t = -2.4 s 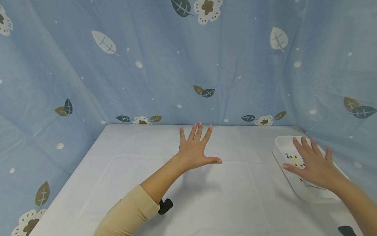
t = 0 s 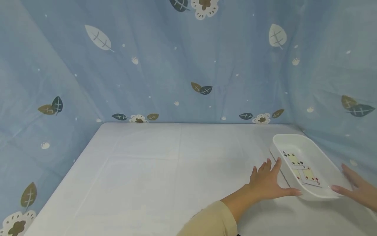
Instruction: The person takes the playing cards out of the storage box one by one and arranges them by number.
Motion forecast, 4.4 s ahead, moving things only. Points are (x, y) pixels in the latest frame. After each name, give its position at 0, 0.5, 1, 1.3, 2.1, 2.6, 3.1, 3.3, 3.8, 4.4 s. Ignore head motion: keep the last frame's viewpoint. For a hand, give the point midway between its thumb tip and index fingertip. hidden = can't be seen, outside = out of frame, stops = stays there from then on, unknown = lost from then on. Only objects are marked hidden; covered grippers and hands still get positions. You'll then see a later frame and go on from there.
white plastic storage box: (308, 167) (308, 167) (308, 167) (307, 167) (298, 168) (291, 165) (283, 163) (281, 163) (276, 162) (270, 163)
four of spades card: (294, 161) (293, 160) (294, 160) (292, 160) (283, 160) (278, 159) (272, 157) (270, 157) (265, 156) (260, 156)
four of diamonds card: (309, 175) (309, 175) (309, 175) (308, 175) (299, 176) (291, 174) (285, 172) (281, 171) (276, 171) (270, 171)
four of hearts card: (297, 175) (297, 175) (298, 175) (297, 176) (286, 175) (279, 173) (272, 170) (268, 170) (263, 170) (258, 170)
left hand: (290, 176) (299, 185) (306, 188) (306, 187) (291, 178) (281, 174) (272, 170) (268, 170) (263, 170) (256, 171)
right hand: (339, 176) (337, 179) (338, 178) (337, 177) (327, 181) (318, 179) (309, 177) (306, 177) (299, 176) (291, 177)

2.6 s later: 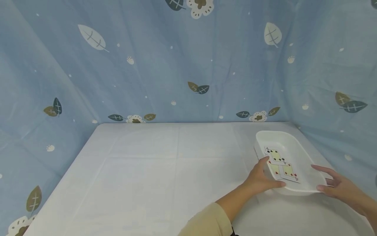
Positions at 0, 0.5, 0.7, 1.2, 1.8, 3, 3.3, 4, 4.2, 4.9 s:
white plastic storage box: (287, 162) (280, 160) (277, 160) (271, 159) (266, 159) (243, 160) (238, 161) (227, 163) (225, 164) (219, 165)
four of spades card: (275, 156) (269, 155) (267, 154) (262, 153) (257, 154) (236, 154) (232, 155) (223, 157) (221, 158) (215, 159)
four of diamonds card: (288, 170) (282, 169) (278, 168) (273, 168) (267, 169) (246, 169) (241, 170) (231, 173) (229, 174) (224, 174)
four of hearts card: (276, 170) (269, 168) (266, 167) (260, 167) (255, 168) (233, 169) (228, 169) (218, 172) (217, 173) (211, 173)
left hand: (278, 171) (269, 168) (266, 167) (260, 167) (253, 169) (227, 171) (222, 172) (210, 175) (207, 176) (200, 177)
right hand: (314, 175) (305, 173) (302, 173) (296, 172) (288, 173) (265, 175) (260, 176) (249, 179) (247, 179) (240, 180)

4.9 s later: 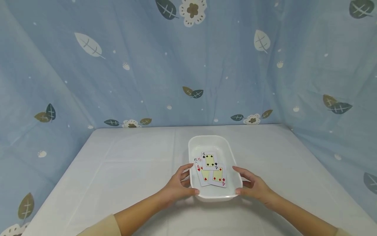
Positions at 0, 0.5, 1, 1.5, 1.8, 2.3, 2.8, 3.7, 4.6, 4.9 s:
white plastic storage box: (214, 167) (209, 169) (207, 170) stops
four of diamonds card: (218, 176) (213, 177) (211, 179) stops
four of hearts card: (205, 175) (201, 177) (198, 177) stops
left hand: (194, 179) (188, 180) (185, 181) (179, 173) (180, 159) (197, 150) (206, 153) (203, 162) (207, 154) (207, 149)
right hand: (234, 181) (229, 183) (226, 184) stops

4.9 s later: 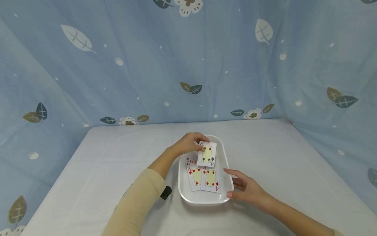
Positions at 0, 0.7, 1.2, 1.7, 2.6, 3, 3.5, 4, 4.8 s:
four of spades card: (207, 154) (184, 137) (164, 135) (167, 136) (170, 139) (171, 140) stops
left hand: (206, 147) (182, 130) (162, 126) (163, 130) (164, 134) (163, 137) (170, 136) (175, 137) (200, 155)

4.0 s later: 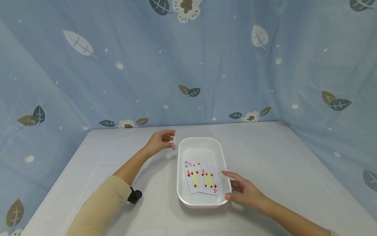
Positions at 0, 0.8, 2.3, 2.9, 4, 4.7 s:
four of diamonds card: (209, 180) (209, 180) (208, 181) (210, 181) (205, 162) (183, 140)
left hand: (173, 139) (198, 156) (208, 178) (209, 179) (203, 156) (178, 134)

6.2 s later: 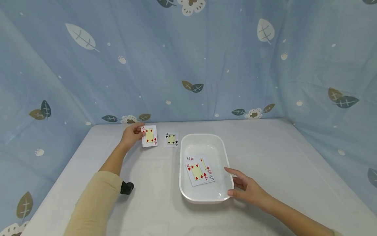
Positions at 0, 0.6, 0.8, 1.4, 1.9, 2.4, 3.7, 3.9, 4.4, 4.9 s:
left hand: (142, 129) (146, 132) (147, 133) (146, 135) (154, 130) (165, 131) (201, 155) (203, 163) (202, 176) (205, 176)

